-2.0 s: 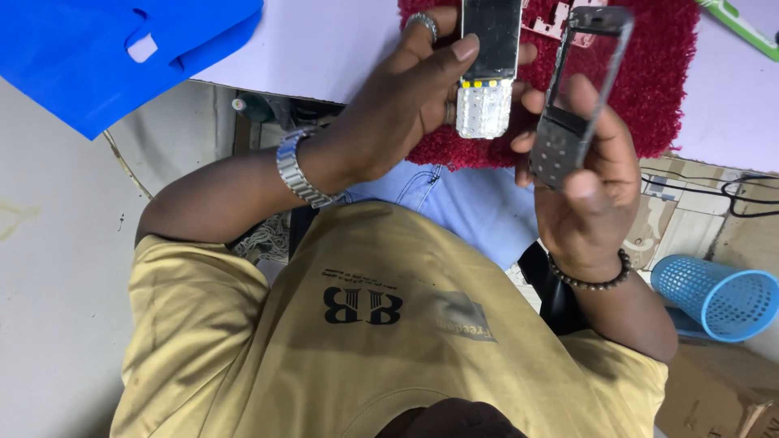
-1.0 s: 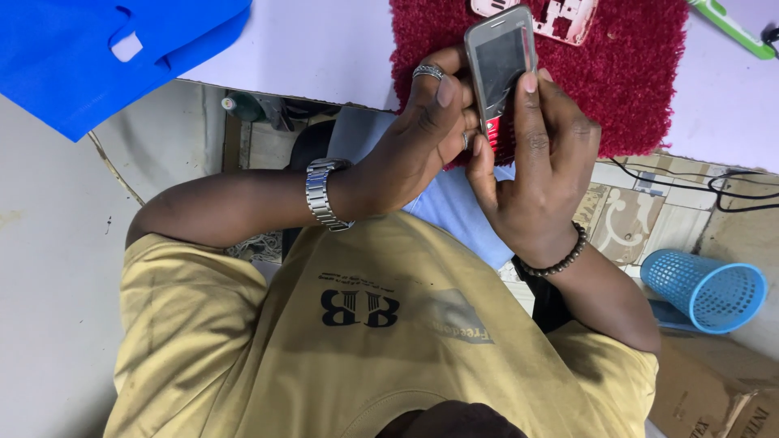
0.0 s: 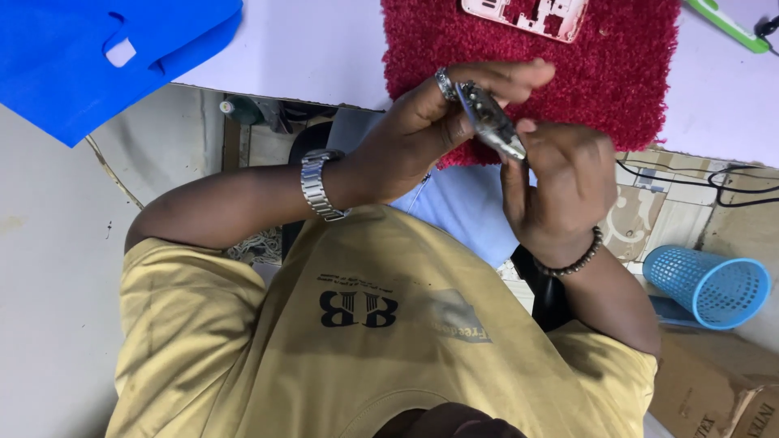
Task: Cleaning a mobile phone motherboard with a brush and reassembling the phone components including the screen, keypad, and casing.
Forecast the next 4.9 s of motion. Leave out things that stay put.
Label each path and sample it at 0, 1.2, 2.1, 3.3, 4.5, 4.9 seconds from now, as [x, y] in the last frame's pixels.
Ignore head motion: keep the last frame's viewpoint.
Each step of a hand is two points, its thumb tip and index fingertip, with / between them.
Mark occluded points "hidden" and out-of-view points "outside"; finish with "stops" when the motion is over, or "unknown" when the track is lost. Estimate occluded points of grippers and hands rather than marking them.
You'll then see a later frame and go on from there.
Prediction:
phone motherboard with attached screen: [493, 123] [532, 136] [526, 132] [505, 110] [514, 133] [522, 114]
grey phone front casing: [489, 125] [534, 129] [531, 122] [501, 112] [509, 136] [517, 114]
left hand: [482, 120]/[531, 79] [488, 141]/[525, 106] [480, 126]/[510, 89] [467, 83]/[502, 30] [485, 126]/[520, 111] [494, 128]/[508, 18]
right hand: [512, 151]/[527, 131] [521, 161]/[566, 132] [566, 169]/[568, 133] [530, 117]/[523, 107] [512, 182]/[540, 110] [523, 153]/[555, 89]

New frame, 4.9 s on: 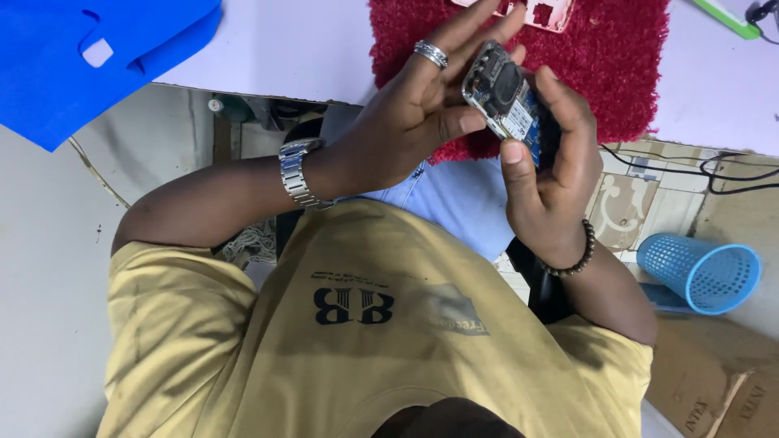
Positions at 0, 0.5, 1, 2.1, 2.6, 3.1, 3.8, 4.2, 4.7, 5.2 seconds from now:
phone motherboard with attached screen: [514, 107] [505, 102] [488, 105] [486, 159] [489, 164] [475, 171] [480, 156] [477, 162] [467, 151] [474, 131]
grey phone front casing: [509, 107] [482, 88] [480, 97] [484, 112] [490, 120] [487, 123] [487, 106] [488, 116] [485, 111] [479, 122]
left hand: [485, 123]/[497, 8] [478, 119]/[489, 18] [459, 106]/[483, 25] [456, 117]/[504, 70] [462, 125]/[513, 86] [456, 120]/[504, 82] [450, 122]/[469, 75] [448, 124]/[426, 134] [454, 108]/[464, 119] [474, 136]/[471, 92]
right hand: [515, 147]/[547, 81] [509, 144]/[538, 83] [489, 150]/[531, 89] [461, 167]/[528, 148] [546, 131]/[544, 121] [482, 149]/[534, 88] [483, 122]/[529, 110] [475, 139]/[525, 124] [482, 132]/[515, 122] [517, 131]/[518, 121]

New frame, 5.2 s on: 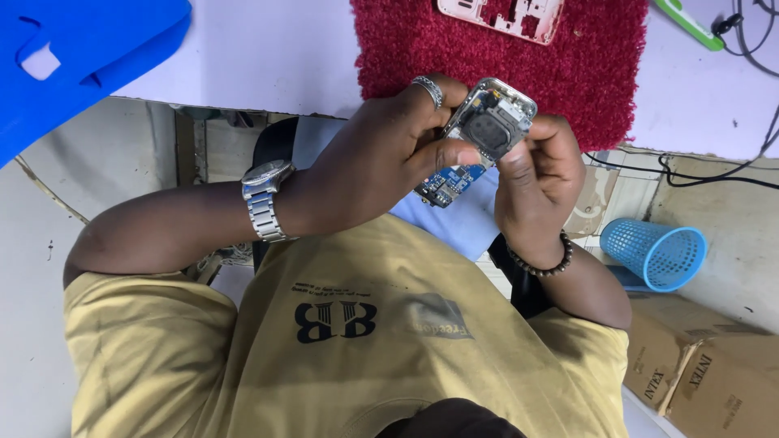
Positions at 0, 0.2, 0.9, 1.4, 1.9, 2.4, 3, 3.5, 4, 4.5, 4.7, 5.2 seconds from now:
phone motherboard with attached screen: [472, 148] [471, 146] [456, 159] [438, 120] [427, 83] [427, 84] [431, 83] [402, 76] [405, 91] hidden hidden hidden
grey phone front casing: [477, 139] [474, 141] [458, 154] [440, 115] [427, 76] [412, 83] hidden hidden hidden [490, 86] [499, 100] [481, 112]
red phone back housing: [500, 11] [500, 11] [500, 11] [505, 4] [588, 22] [452, 64] [426, 72] [402, 62] [405, 81] [500, 72] [503, 85] [486, 99]
left hand: [477, 156]/[471, 110] [477, 151]/[470, 118] [477, 156]/[493, 121] [460, 95]/[482, 77] [367, 27]/[475, 3] [375, 36]/outside [418, 53]/outside [397, 29]/[444, 6] [399, 47]/[443, 33] [441, 71]/[472, 9] [455, 90]/[475, 52] [447, 89]/[468, 71]
right hand: [516, 148]/[514, 135] [515, 150]/[511, 142] [480, 159]/[495, 166] [504, 37]/outside [579, 68]/outside [430, 129]/[502, 47] [404, 156]/[480, 55] [405, 165]/[452, 79] [452, 133]/[438, 97] [549, 148]/[531, 75] [560, 152]/[526, 83] [500, 160]/[540, 67]

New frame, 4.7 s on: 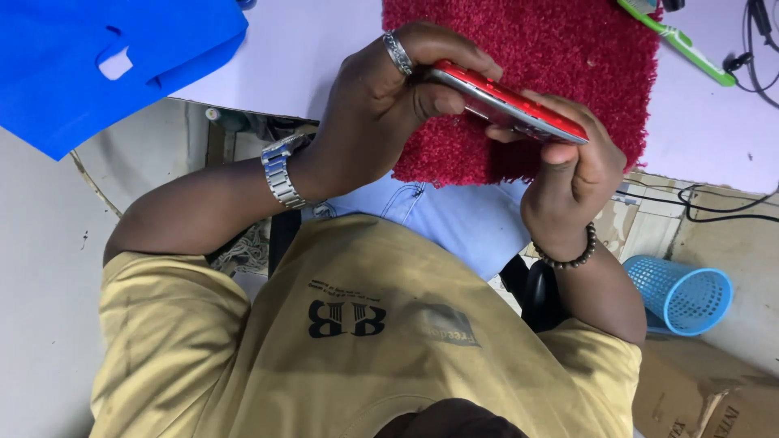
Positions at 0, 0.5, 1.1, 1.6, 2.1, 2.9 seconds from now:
grey phone front casing: [506, 109] [490, 120] [489, 133] [477, 81] [452, 89] hidden
red phone back housing: [511, 99] [496, 110] [495, 120] [468, 91] [440, 103] [439, 98]
left hand: [465, 96]/[485, 65] [459, 97]/[479, 82] [482, 133]/[487, 42] [452, 98]/[470, 66] [433, 97]/[450, 75] [424, 81]/[451, 34]
right hand: [561, 158]/[534, 99] [505, 165]/[545, 82] [511, 156]/[520, 116] [504, 134]/[517, 83] [491, 121]/[479, 102] [497, 124]/[463, 103]

